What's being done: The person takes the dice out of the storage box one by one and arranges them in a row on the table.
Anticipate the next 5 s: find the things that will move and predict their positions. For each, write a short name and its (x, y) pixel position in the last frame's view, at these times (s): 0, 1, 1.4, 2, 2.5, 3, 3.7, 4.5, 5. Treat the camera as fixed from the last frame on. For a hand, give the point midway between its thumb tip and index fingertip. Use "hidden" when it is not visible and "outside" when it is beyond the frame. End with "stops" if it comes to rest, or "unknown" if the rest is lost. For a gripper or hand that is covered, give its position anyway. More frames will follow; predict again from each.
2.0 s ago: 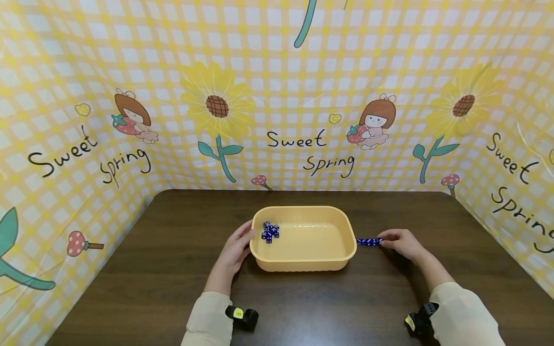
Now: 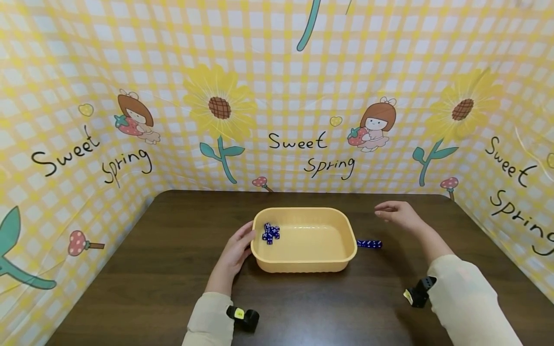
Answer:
right hand: (365, 210) (322, 200) (300, 205) (279, 215) (268, 225) (269, 230) stops

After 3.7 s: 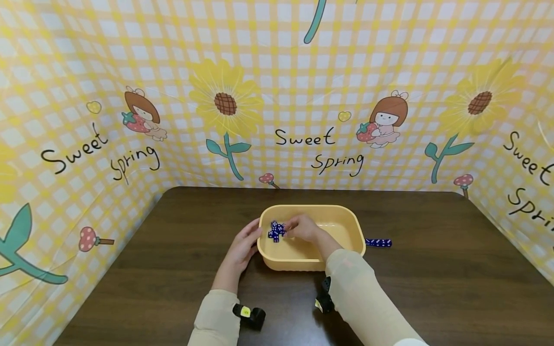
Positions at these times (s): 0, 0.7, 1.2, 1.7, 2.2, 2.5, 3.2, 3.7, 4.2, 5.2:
blue die with white pips: (284, 233) (284, 232) (284, 230) (285, 221) (296, 209) (306, 205) (353, 199) (375, 204) (390, 217) (394, 237)
right hand: (273, 232) (275, 234) (274, 231) (276, 222) (287, 210) (296, 206) (341, 199) (364, 203) (380, 216) (384, 235)

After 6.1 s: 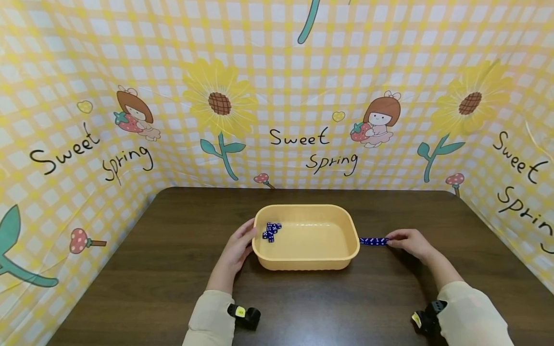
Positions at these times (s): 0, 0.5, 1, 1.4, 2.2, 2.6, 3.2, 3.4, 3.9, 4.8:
right hand: (375, 239) (375, 239) (377, 233) (375, 220) (352, 197) (336, 195) (316, 196) (309, 198) (292, 205) (270, 223)

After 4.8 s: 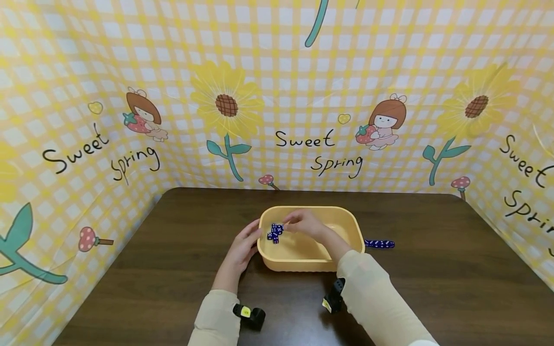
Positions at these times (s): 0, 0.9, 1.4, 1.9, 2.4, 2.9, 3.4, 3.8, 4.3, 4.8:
blue die with white pips: (275, 240) (275, 240) (276, 241) (276, 241) (277, 242) (277, 242) (278, 242) (278, 241) (283, 235) (299, 220)
right hand: (275, 224) (266, 236) (265, 238) (267, 238) (268, 241) (268, 241) (268, 244) (268, 242) (274, 236) (289, 221)

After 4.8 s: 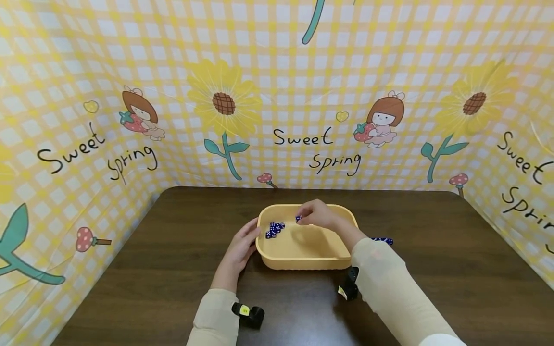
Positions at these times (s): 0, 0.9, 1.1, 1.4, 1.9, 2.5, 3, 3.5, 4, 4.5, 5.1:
blue die with white pips: (298, 218) (336, 203) (347, 202) (362, 202) (386, 212) (395, 226) (398, 236) (397, 240) stops
right hand: (288, 219) (325, 204) (335, 203) (351, 203) (374, 212) (384, 226) (385, 236) (384, 239) (383, 240) (383, 239) (382, 220)

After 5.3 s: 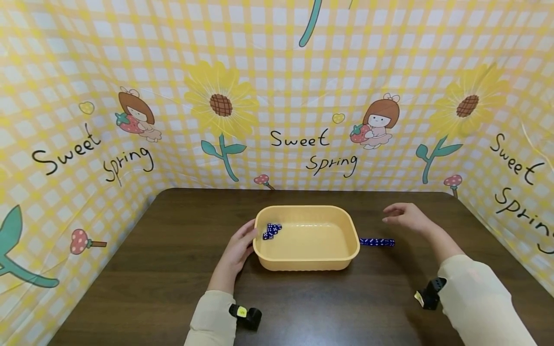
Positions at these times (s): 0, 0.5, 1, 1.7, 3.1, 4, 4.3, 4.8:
right hand: (373, 215) (355, 201) (336, 195) (305, 197) (271, 222) (268, 228) (271, 232) (271, 235)

